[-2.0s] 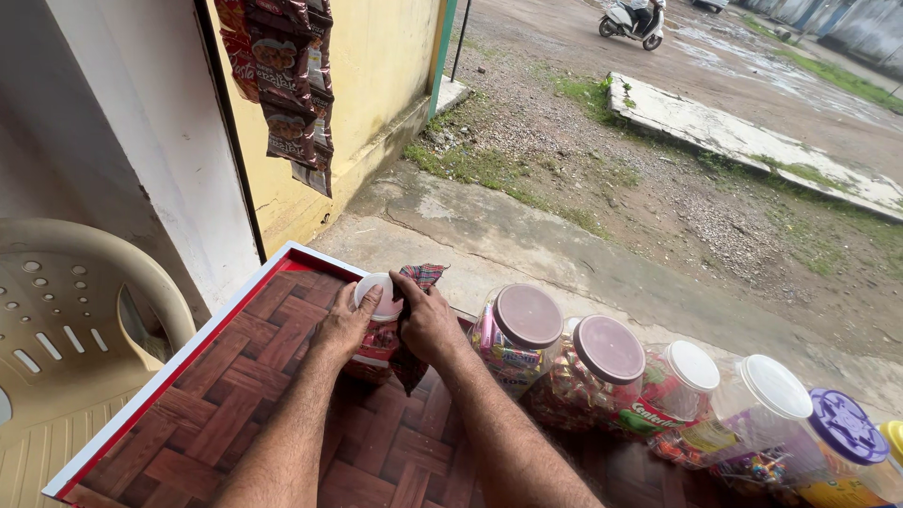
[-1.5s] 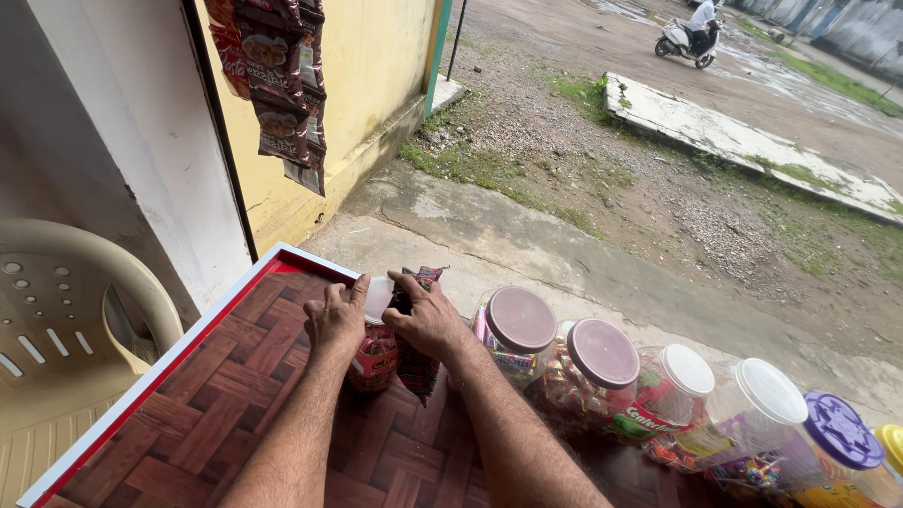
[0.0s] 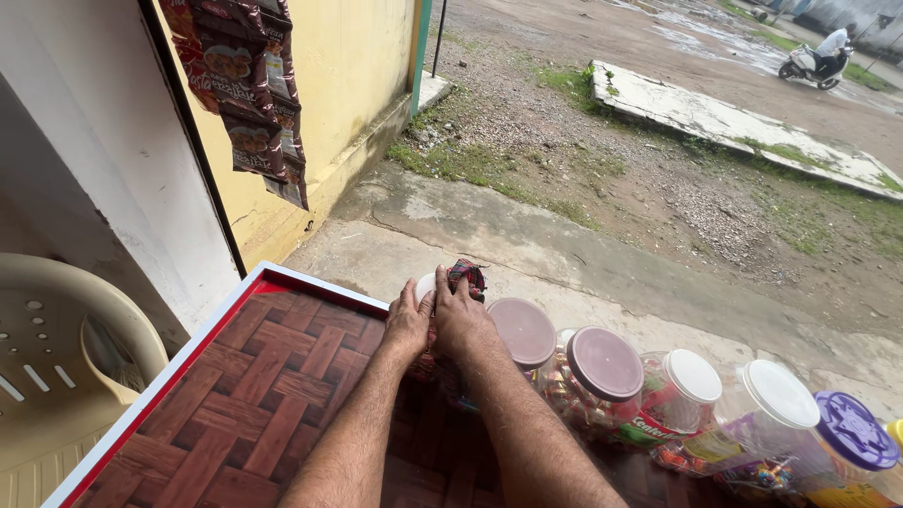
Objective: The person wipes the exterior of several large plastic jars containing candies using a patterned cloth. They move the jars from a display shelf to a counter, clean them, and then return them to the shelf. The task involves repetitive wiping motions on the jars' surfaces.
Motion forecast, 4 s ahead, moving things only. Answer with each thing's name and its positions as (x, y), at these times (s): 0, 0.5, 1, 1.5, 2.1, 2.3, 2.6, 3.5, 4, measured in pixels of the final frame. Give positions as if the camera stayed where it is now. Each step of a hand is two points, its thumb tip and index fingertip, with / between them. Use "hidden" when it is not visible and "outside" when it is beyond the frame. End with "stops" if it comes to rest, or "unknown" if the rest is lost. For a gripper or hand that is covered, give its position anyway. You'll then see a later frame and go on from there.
dark patterned cloth: (466, 278) (421, 272) (401, 277) (348, 317) hidden hidden hidden hidden hidden
pink-label candy jar with white lid: (427, 327) (451, 360) (451, 360) (451, 360) (451, 360) (451, 360) (451, 360) hidden hidden
left hand: (432, 292)/(406, 278) (389, 260)/(402, 257) (387, 257)/(373, 259) (329, 343)/(320, 298) unknown
right hand: (440, 333)/(445, 265) (429, 246)/(443, 242) (442, 263)/(458, 254) (381, 359)/(348, 334) unknown

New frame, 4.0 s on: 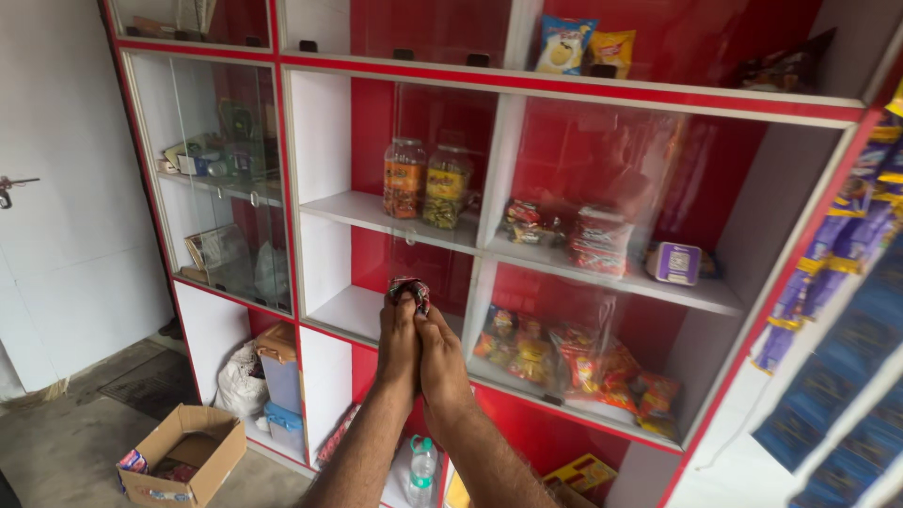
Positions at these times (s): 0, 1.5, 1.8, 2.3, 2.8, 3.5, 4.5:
dark patterned cloth: (411, 295) (381, 202) (388, 201) (381, 186) (395, 183) (397, 176) (366, 172)
orange-label Cherio candy jar: (404, 179) (404, 179) (404, 179) (366, 143) (375, 147) (362, 152) (326, 153)
left hand: (405, 295)/(413, 294) (366, 215)/(364, 202) (380, 211)/(370, 200) (381, 175)/(366, 171) (387, 171)/(374, 166) (366, 163)/(369, 173) (322, 162)/(342, 173)
right hand: (429, 323)/(413, 309) (378, 214)/(400, 194) (381, 212)/(412, 192) (379, 185)/(401, 178) (389, 181)/(415, 174) (390, 169)/(403, 181) (349, 166)/(375, 177)

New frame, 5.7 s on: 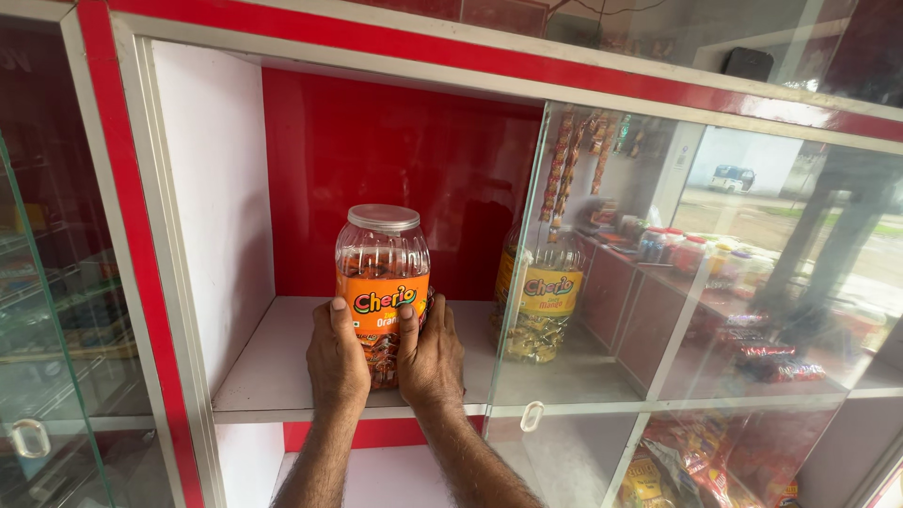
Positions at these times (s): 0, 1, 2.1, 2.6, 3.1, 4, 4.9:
dark patterned cloth: (429, 302) (421, 306) (427, 301) (427, 301) (421, 304) (397, 318) outside
orange-label Cherio candy jar: (382, 296) (373, 298) (378, 295) (379, 293) (374, 297) (363, 370) outside
left hand: (334, 301)/(346, 309) (344, 302)/(338, 309) (350, 298)/(338, 300) (367, 300)/(336, 283) (387, 308)/(337, 288) (390, 360)/(376, 335) outside
right hand: (408, 305)/(432, 300) (397, 305)/(414, 309) (405, 301)/(421, 306) (403, 302)/(419, 310) (406, 304)/(424, 304) (395, 372)/(400, 294) outside

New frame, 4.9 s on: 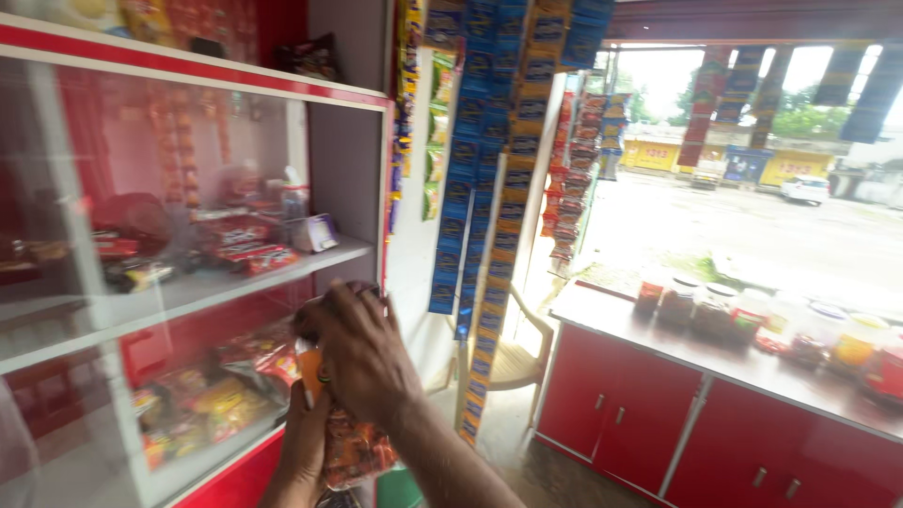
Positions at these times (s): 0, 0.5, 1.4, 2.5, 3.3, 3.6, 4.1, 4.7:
dark patterned cloth: (339, 313) (545, 347) (652, 298) (658, 268) (645, 271) (650, 265) (640, 280) (636, 273)
orange-label Cherio candy jar: (346, 416) (525, 387) (641, 336) (658, 301) (650, 297) (647, 300) stops
left hand: (329, 376)/(328, 366) (530, 389)/(497, 361) (658, 347)/(621, 320) (664, 293)/(649, 278) (648, 293)/(634, 277) stops
right hand: (337, 353)/(312, 320) (526, 303)/(519, 304) (638, 297)/(638, 288) (652, 271)/(657, 262) (648, 271)/(642, 267) (643, 268)/(639, 263) (641, 268)/(643, 274) (635, 272)/(633, 274)

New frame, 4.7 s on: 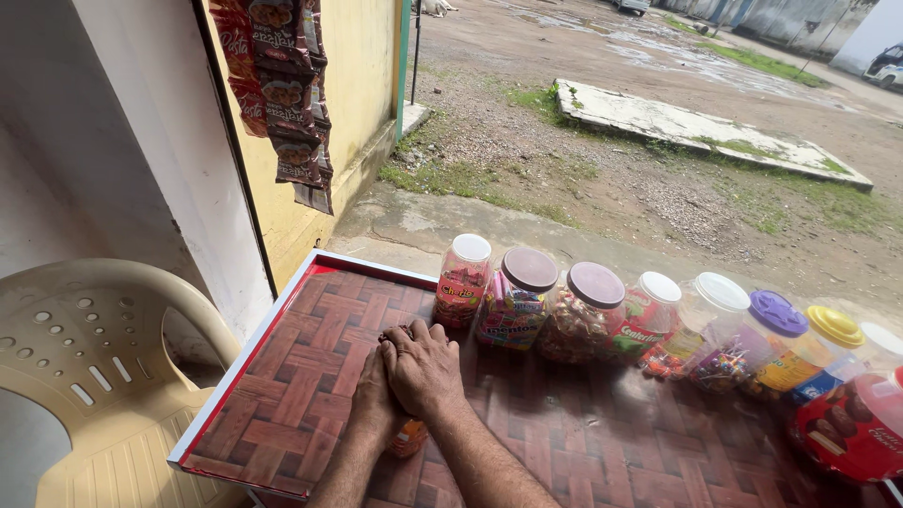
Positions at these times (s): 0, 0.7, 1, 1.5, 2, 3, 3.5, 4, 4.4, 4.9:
dark patterned cloth: (394, 339) (394, 338) (424, 326) (395, 361) (377, 359) (422, 346) (422, 344) (409, 340) (407, 339) (418, 348)
orange-label Cherio candy jar: (406, 426) (408, 426) (410, 424) (407, 420) (349, 372) (402, 399) (402, 393) (396, 377) stops
left hand: (426, 393)/(393, 343) (431, 398)/(393, 339) (436, 384)/(399, 346) (428, 394)/(396, 342) (357, 351)/(318, 352) (420, 321)/(396, 322) (401, 309)/(388, 314) (377, 302)/(364, 311) (373, 302)/(361, 310) (384, 296)/(370, 306)
right hand: (387, 346)/(389, 336) (392, 333)/(402, 337) (386, 341)/(397, 338) (397, 322)/(400, 334) (387, 342)/(390, 330) (428, 330)/(412, 346) (431, 333)/(417, 350) (413, 334)/(414, 332) (416, 328)/(408, 337) (419, 344)/(419, 334)

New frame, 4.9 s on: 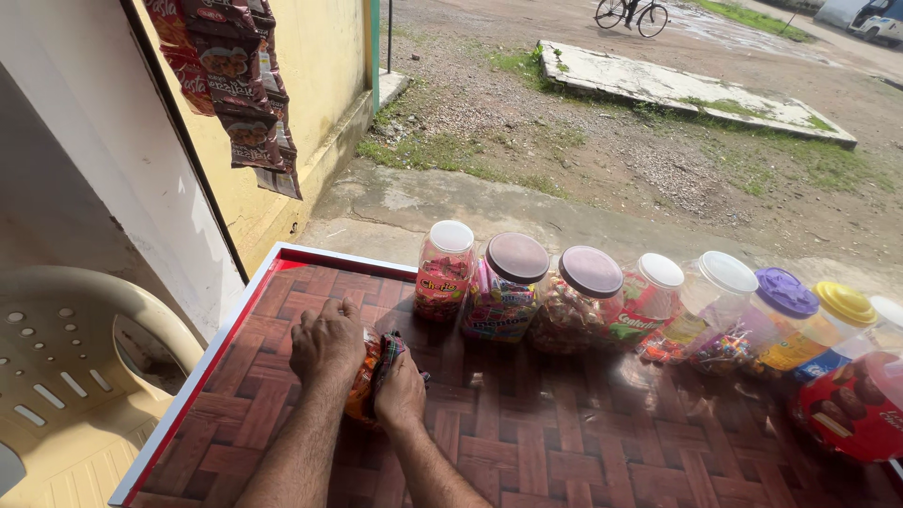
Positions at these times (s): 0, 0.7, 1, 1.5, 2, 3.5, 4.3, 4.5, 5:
dark patterned cloth: (391, 356) (394, 323) (380, 312) (356, 301) (368, 311) (383, 315) (328, 281) (343, 286) (316, 296)
orange-label Cherio candy jar: (364, 385) (373, 401) (363, 400) (349, 399) (362, 397) (327, 345) (321, 379) stops
left hand: (349, 302)/(334, 312) (374, 335)/(354, 327) (356, 307)/(322, 335) (332, 316)/(318, 335) (343, 323)/(328, 324) (359, 314)/(284, 296) (308, 311)/(292, 310) (307, 310)/(293, 312) (319, 341)/(304, 311)
right hand: (391, 352)/(392, 339) (405, 326)/(412, 313) (383, 331)/(386, 304) (348, 334)/(358, 291) (365, 315)/(377, 305) (355, 337)/(365, 308) (326, 299)/(351, 296) (328, 297)/(352, 310) (319, 332)/(319, 293)

